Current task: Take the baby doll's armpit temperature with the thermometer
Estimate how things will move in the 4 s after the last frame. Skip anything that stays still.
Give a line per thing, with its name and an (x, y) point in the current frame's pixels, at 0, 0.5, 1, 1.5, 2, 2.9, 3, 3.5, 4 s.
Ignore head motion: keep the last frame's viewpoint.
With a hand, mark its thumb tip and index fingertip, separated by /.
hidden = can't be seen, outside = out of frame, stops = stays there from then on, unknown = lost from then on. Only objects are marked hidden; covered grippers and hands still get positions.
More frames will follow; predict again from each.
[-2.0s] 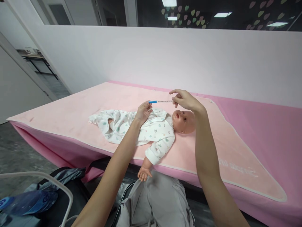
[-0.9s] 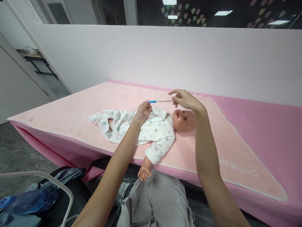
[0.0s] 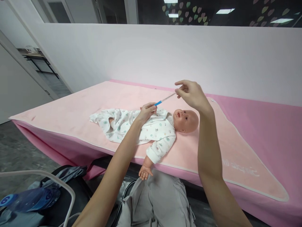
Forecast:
glass thermometer with blue end: (165, 99) (184, 139) (178, 139) hidden hidden hidden hidden hidden (178, 138)
left hand: (157, 108)/(157, 105) (166, 120)/(167, 119) (165, 118)/(166, 117) (164, 115)/(165, 114) (164, 116)/(165, 115) (164, 121)/(165, 116) (163, 121)/(165, 115) (163, 120)/(167, 116) (164, 117)/(167, 118)
right hand: (178, 91)/(174, 87) (188, 138)/(188, 139) (181, 149)/(179, 153) (164, 119)/(163, 116) (166, 120)/(163, 117) (166, 120)/(162, 117) (167, 120)/(162, 117) (168, 119)/(164, 117) (165, 120)/(161, 117)

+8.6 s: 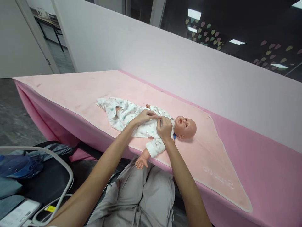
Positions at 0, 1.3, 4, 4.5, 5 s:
white patterned baby onesie: (132, 118) (132, 118) (138, 119) (137, 117) (137, 116)
right hand: (160, 120)/(158, 120) (160, 120)/(158, 121) (149, 123)/(146, 121) (149, 121)/(148, 123) (149, 122)/(148, 124)

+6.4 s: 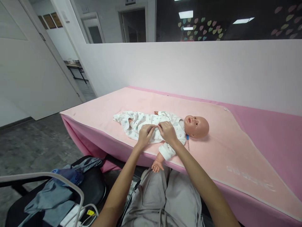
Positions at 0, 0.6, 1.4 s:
white patterned baby onesie: (149, 123) (146, 124) (153, 128)
right hand: (158, 126)/(157, 128) (157, 126)/(158, 128) (163, 124)/(161, 122)

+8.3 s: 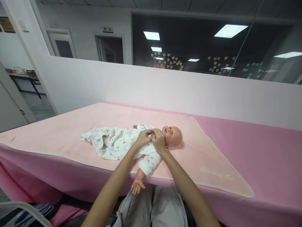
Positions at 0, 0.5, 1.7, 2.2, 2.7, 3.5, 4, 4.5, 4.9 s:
white patterned baby onesie: (125, 143) (125, 144) (124, 144) (124, 143) (124, 143) (122, 143) (122, 143) (131, 147) (131, 144)
left hand: (153, 138)/(156, 135) (153, 134)/(155, 134) (143, 127)/(144, 125) (144, 139)/(145, 140) (144, 136)/(146, 136) (147, 140)/(146, 139) (144, 141)/(141, 137) (133, 142)/(133, 143) (136, 143)/(135, 141)
right hand: (156, 136)/(150, 132) (156, 138)/(150, 132) (154, 137)/(151, 132) (152, 138)/(148, 137) (148, 138)/(148, 139) (148, 139)/(148, 141) (149, 138)/(149, 140) stops

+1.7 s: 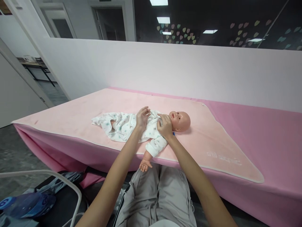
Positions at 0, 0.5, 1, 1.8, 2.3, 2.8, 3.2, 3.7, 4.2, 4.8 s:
white patterned baby onesie: (131, 127) (130, 126) (130, 126) (129, 126) (129, 126) (137, 130) stops
left hand: (148, 111)/(150, 108) (150, 123)/(151, 123) (150, 119)/(152, 120) (153, 124)/(152, 123) (150, 125)/(147, 121) (139, 126)/(139, 126) (142, 127)/(141, 125) (139, 125)/(140, 124) stops
right hand: (160, 121)/(157, 116) (158, 122)/(154, 121) (154, 122)/(154, 122) stops

